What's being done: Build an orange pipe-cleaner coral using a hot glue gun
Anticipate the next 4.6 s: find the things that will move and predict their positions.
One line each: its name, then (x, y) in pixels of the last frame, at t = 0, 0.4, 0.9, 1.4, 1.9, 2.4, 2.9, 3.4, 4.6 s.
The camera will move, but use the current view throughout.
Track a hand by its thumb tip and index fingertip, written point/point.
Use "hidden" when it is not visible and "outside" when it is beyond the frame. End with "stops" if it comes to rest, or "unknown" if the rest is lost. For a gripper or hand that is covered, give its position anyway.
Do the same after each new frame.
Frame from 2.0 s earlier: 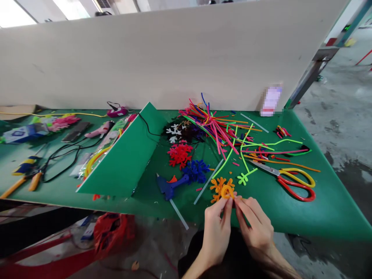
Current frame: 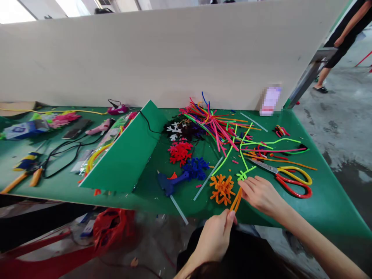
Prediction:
orange pipe cleaner: (237, 199) (240, 203) (244, 209) (241, 217) (229, 196) (239, 206) (236, 198) (239, 210) (235, 216)
left hand: (235, 210)/(235, 227) (230, 214)/(230, 232) (239, 210)/(242, 192) (231, 225)/(238, 235) (228, 193)/(237, 194) (239, 205)/(236, 225) (237, 206)/(243, 220) (239, 213)/(239, 233) (232, 218)/(240, 231)
right hand: (243, 188)/(237, 187) (249, 190)/(246, 193) (244, 198)/(245, 208) (252, 219)/(242, 222) (237, 206)/(235, 194) (258, 215)/(244, 210) (241, 195)/(240, 204) (241, 205)/(238, 208) (263, 219)/(244, 213)

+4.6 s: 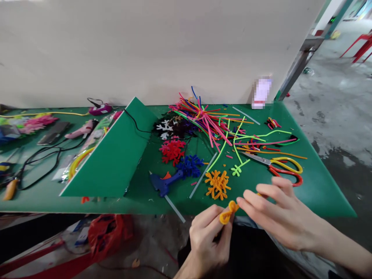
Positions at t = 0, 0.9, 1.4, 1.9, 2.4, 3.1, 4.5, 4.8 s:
orange pipe cleaner: (229, 212) (230, 202) (225, 197) (233, 201) (234, 201) (234, 209) (235, 206) (230, 205)
left hand: (227, 214)/(235, 225) (236, 202)/(236, 222) (227, 199)/(230, 220) (233, 201)/(234, 217) (235, 208)/(240, 209) (238, 205)/(237, 222) (234, 207)/(235, 208) (229, 205)/(230, 219)
right hand: (256, 212)/(238, 207) (239, 194)/(236, 200) (235, 206)/(235, 210) (242, 198)/(246, 206) (246, 195)/(247, 206) (240, 201)/(240, 210) (234, 206)/(243, 216) (234, 206)/(236, 212)

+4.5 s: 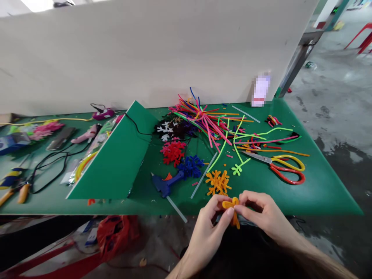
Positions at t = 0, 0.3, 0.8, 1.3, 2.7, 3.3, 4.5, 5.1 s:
orange pipe cleaner: (232, 206) (228, 205) (229, 201) (218, 204) (249, 117) stops
orange pipe cleaner: (280, 151) (280, 151) (280, 151) (280, 151) (278, 151) (233, 168) (229, 190) (236, 203)
left hand: (233, 207)/(234, 208) (228, 205)/(229, 219) (226, 205)/(224, 215) (214, 203)/(215, 210) (213, 197)/(216, 195) (226, 178)/(232, 184) (236, 199)/(231, 214) (234, 210)/(231, 222)
right hand: (233, 206)/(242, 216) (233, 205)/(235, 212) (238, 199)/(234, 203) (232, 203)/(233, 211) (269, 149)/(266, 150) (237, 166)/(236, 173) (229, 170)/(232, 188) (237, 167)/(249, 187)

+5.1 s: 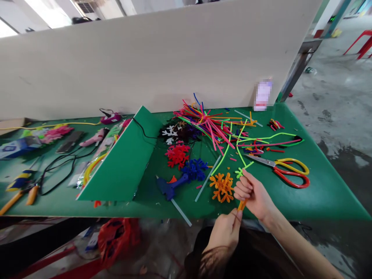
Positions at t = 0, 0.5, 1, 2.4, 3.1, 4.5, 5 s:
orange pipe cleaner: (242, 205) (231, 190) (233, 198) (228, 204) (244, 246) (230, 196) (239, 209)
left hand: (239, 213)/(236, 225) (226, 206)/(222, 220) (228, 216)/(226, 225) (233, 212)/(236, 208) unknown
right hand: (242, 170)/(253, 189) (237, 185)/(236, 186) (238, 181)/(235, 184) (236, 207)/(240, 214) (258, 256)/(247, 241) (237, 194)/(233, 196) (254, 218)/(242, 217)

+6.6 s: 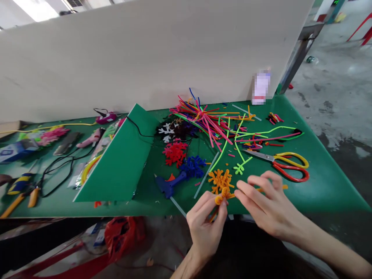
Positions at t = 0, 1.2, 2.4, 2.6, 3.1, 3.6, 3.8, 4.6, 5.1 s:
orange pipe cleaner: (223, 197) (230, 207) (227, 210) (221, 199) (224, 206) (228, 206) (233, 205) (228, 199) (229, 203)
left hand: (223, 200)/(228, 208) (229, 208)/(228, 231) (225, 209)/(231, 222) (219, 202)/(226, 216) (228, 206)/(229, 216) (229, 208)/(232, 214) (235, 207)/(233, 226) (231, 203)/(235, 217) (232, 204)/(231, 223)
right hand: (244, 201)/(234, 199) (246, 212)/(237, 205) (231, 206)/(240, 215) (233, 208)/(233, 211) (247, 213)/(236, 208) (243, 206)/(245, 218) (239, 196)/(242, 206) (238, 191)/(238, 199) (255, 217)/(236, 208)

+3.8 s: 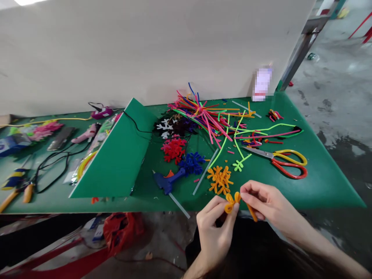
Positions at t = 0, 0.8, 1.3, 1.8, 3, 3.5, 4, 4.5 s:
orange pipe cleaner: (233, 201) (229, 195) (230, 199) (238, 224) (225, 197) (232, 211) (231, 204) (244, 213)
left hand: (235, 203)/(233, 221) (232, 199)/(235, 213) (232, 200)/(231, 219) (231, 223)/(240, 219) (226, 200)/(226, 210) (237, 213)/(233, 218) (232, 203)/(231, 223) (242, 214)/(248, 224)
right hand: (239, 192)/(242, 202) (238, 187)/(238, 195) (256, 214)/(237, 204) (236, 217)/(244, 234) (236, 202)/(234, 207) (239, 209)/(238, 220) (256, 212)/(242, 212) (251, 199)/(250, 207)

